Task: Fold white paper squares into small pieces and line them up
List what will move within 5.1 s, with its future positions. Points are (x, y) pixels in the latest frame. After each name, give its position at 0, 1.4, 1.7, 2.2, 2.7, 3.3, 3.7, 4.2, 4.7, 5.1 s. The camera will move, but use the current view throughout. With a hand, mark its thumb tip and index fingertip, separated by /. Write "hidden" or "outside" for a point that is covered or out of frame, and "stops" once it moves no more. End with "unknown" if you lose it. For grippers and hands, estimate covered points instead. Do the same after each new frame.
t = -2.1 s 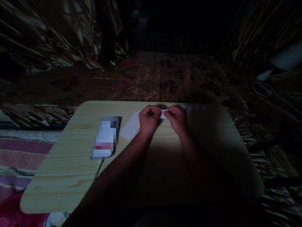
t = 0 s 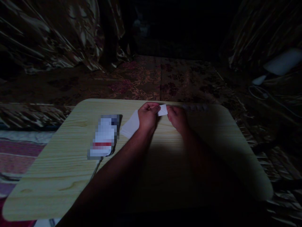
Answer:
white folded paper piece: (162, 110) (161, 108) (160, 110) (159, 108) (160, 109) (162, 113) (162, 114) (163, 115) stops
left hand: (160, 106)/(157, 105) (166, 108)/(162, 105) (166, 109)/(162, 106) (166, 110)/(163, 109) (165, 108)/(162, 107) (162, 107)/(161, 107) (164, 107)/(163, 108) (164, 109)/(163, 109) stops
right hand: (168, 104)/(170, 118) (166, 112)/(166, 113) (165, 114)/(165, 115) (166, 111)/(165, 112) (165, 113)/(165, 114) stops

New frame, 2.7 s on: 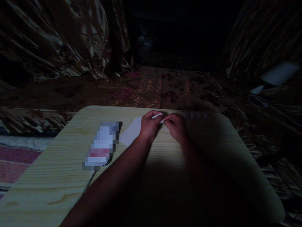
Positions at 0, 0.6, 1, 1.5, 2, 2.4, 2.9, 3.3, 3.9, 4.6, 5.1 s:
white folded paper piece: (160, 117) (162, 121) (162, 122) (163, 123) (162, 126) (162, 124) (163, 122) (165, 114) (165, 116) (167, 116) (169, 118)
right hand: (165, 121)/(165, 122) (165, 122)/(165, 123) (165, 120)/(166, 121) (164, 120)/(168, 122) (164, 122)/(167, 123) (165, 121)/(167, 123) (165, 119)/(167, 123) (169, 115)/(172, 115) (166, 118)/(170, 112) (166, 119)/(168, 108) (168, 121)/(171, 113)

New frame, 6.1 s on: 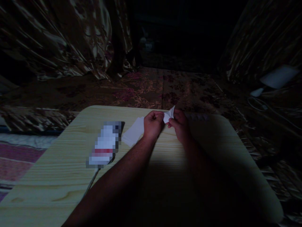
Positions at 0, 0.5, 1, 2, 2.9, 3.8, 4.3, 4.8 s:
white folded paper piece: (169, 115) (173, 116) (170, 118) (166, 118) (166, 121) (168, 117) stops
left hand: (164, 113)/(163, 115) (170, 120)/(169, 113) (167, 116)/(166, 113) (164, 115)/(161, 114) (160, 115)/(159, 112) (168, 117)/(165, 113) stops
right hand: (169, 119)/(171, 112) (171, 119)/(170, 114) (169, 117)/(169, 115) (170, 118)/(169, 116) (170, 121)/(168, 120) (169, 116)/(170, 119) (170, 116)/(170, 120) (169, 116)/(171, 121)

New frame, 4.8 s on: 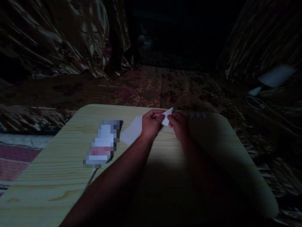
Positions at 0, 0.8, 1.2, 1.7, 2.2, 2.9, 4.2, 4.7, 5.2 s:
white folded paper piece: (167, 117) (167, 118) (169, 120) (166, 116) (165, 116) (167, 110) (172, 115) (168, 115) (167, 121)
left hand: (165, 115)/(163, 113) (166, 116)/(165, 114) (168, 117)/(166, 116) (164, 114)/(161, 113) (164, 114)/(160, 113) (165, 115)/(159, 108) (169, 119)/(165, 117) (166, 114)/(163, 110) (168, 115)/(166, 111)
right hand: (168, 115)/(169, 120) (170, 116)/(171, 118) (174, 114)/(175, 115) (169, 116)/(169, 116) (168, 118)/(168, 119) (171, 113)/(170, 120) (173, 113)/(175, 120) (172, 115)/(177, 107) (167, 117)/(168, 115)

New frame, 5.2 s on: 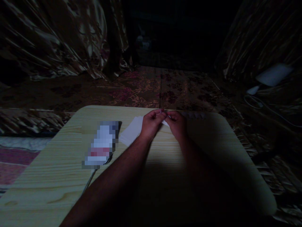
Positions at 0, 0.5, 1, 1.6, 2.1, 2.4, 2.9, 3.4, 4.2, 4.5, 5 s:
right hand: (165, 117)/(166, 115) (168, 115)/(169, 117) (169, 115)/(169, 120) (167, 114)/(169, 116) (171, 113)/(171, 117) (170, 113)/(171, 116) (170, 119)/(167, 115) (171, 117)/(169, 118) (168, 118)/(169, 112) (168, 116)/(169, 115) (169, 115)/(170, 116)

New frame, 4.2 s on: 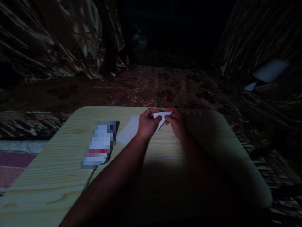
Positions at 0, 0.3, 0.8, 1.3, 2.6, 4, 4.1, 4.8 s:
white folded paper piece: (161, 118) (162, 118) (162, 118) (162, 118) (166, 137) (163, 134) stops
left hand: (163, 117)/(159, 113) (164, 117)/(160, 113) (165, 117)/(161, 114) (165, 118)/(161, 114) (166, 130)/(162, 132) (163, 130)/(161, 123) (164, 130)/(162, 126) (164, 130)/(162, 128)
right hand: (165, 117)/(166, 111) (165, 115)/(166, 113) (166, 113)/(167, 114) (165, 113)/(166, 115) (169, 122)/(170, 126) (171, 127)/(170, 122) (171, 126)/(170, 124) (172, 125)/(173, 127)

